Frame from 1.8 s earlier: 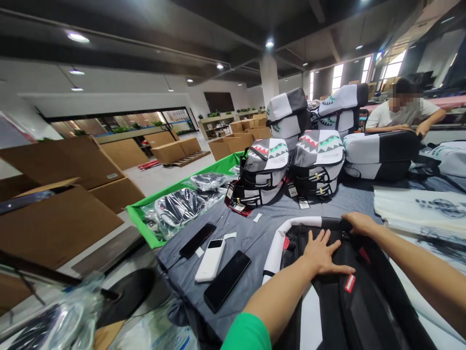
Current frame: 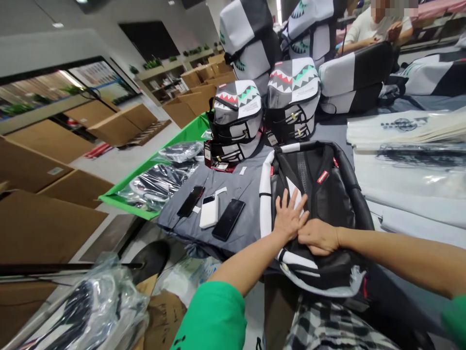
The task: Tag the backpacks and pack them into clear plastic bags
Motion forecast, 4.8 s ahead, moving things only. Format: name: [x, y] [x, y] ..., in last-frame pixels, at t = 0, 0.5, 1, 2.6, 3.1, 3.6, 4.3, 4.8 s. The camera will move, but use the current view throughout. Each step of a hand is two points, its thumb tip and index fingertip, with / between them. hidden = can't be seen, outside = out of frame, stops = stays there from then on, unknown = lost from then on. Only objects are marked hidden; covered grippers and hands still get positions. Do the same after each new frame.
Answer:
black and white backpack: [317, 216] [309, 205] [302, 209] [307, 213] stops
white tissue wrapping sheet: [422, 228] [422, 228] [412, 231] hidden [404, 335] [374, 343] [340, 278] [365, 290]
black barcode hang tag: hidden [344, 303] [344, 303] [344, 303] [343, 319] [342, 338] [374, 306] [350, 290]
left hand: [308, 214]/[306, 197] [303, 208]/[298, 189] [318, 217]/[300, 192] outside/[397, 316] [346, 292]/[330, 266] [336, 297]/[339, 306] [358, 300]/[358, 300] [332, 287]/[332, 278]
right hand: [307, 249]/[307, 250] [373, 222]/[362, 216] [414, 240]/[425, 235] unknown

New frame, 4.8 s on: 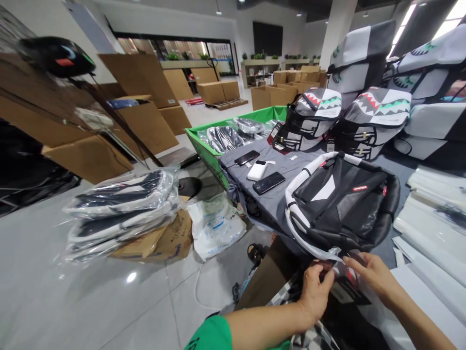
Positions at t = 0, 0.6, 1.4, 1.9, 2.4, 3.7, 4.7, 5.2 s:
white tissue wrapping sheet: [364, 292] [361, 292] [342, 281] [339, 278] [342, 270] [338, 268] [353, 299] [356, 307]
black barcode hang tag: [345, 292] [346, 295] hidden hidden hidden hidden [345, 286] [337, 284]
right hand: [342, 257]/[347, 268] [343, 254]/[347, 268] [338, 253]/[341, 254] [347, 270]/[342, 257] [344, 255]/[351, 248] [347, 260]/[343, 264] [386, 279]/[387, 278] outside

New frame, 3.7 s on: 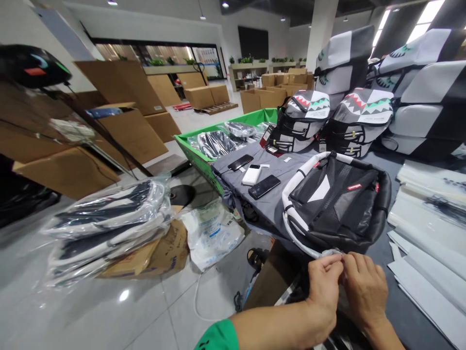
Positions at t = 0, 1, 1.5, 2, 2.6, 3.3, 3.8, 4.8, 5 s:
white tissue wrapping sheet: [339, 267] [355, 297] [358, 305] [359, 306] [359, 302] [354, 300] [353, 305] [355, 302] [354, 300]
left hand: [346, 261]/[343, 262] [349, 261]/[344, 256] [347, 262]/[337, 257] [346, 262]/[335, 257] [355, 265]/[347, 257] [343, 258]/[338, 255] [345, 257]/[335, 253] [326, 259]/[322, 265] [323, 253]/[318, 259]
right hand: [347, 258]/[343, 263] [384, 274]/[386, 273] outside outside [346, 260]/[357, 271] [351, 257]/[350, 264] [347, 254]/[345, 271] [341, 256]/[337, 261] [342, 252]/[338, 258]

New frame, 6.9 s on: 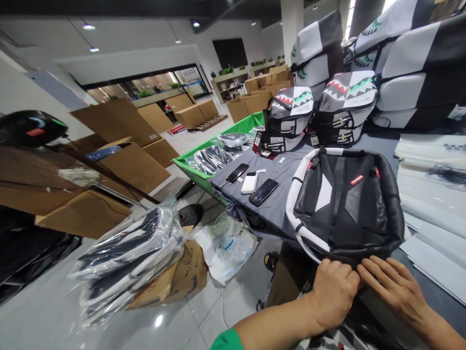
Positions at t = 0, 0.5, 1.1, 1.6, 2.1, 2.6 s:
black and white backpack: [345, 206] [356, 233] [347, 229] [347, 218] stops
white tissue wrapping sheet: [408, 313] [452, 332] hidden hidden hidden hidden
clear plastic bag: hidden hidden outside outside outside [386, 199]
left hand: [358, 283]/[352, 284] outside/[366, 333] [368, 224]/[365, 195] [366, 223]/[364, 196] [370, 222]/[362, 197] [324, 188]/[317, 205]
right hand: [374, 279]/[355, 273] [419, 330]/[387, 321] [437, 209]/[427, 216] [431, 189]/[437, 198] [438, 156]/[435, 164] [327, 209]/[334, 212]

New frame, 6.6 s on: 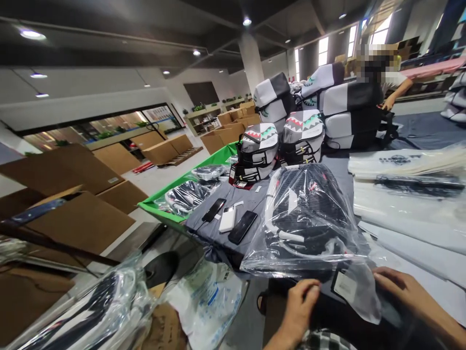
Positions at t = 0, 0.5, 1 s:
white tissue wrapping sheet: [364, 290] [390, 298] [377, 330]
black barcode hang tag: [345, 286] [353, 289] [367, 304]
left hand: [314, 282]/[317, 282] [349, 279]/[339, 278] [355, 279]/[342, 283]
right hand: [374, 274]/[373, 276] [373, 272]/[376, 271] [381, 296]/[363, 295]

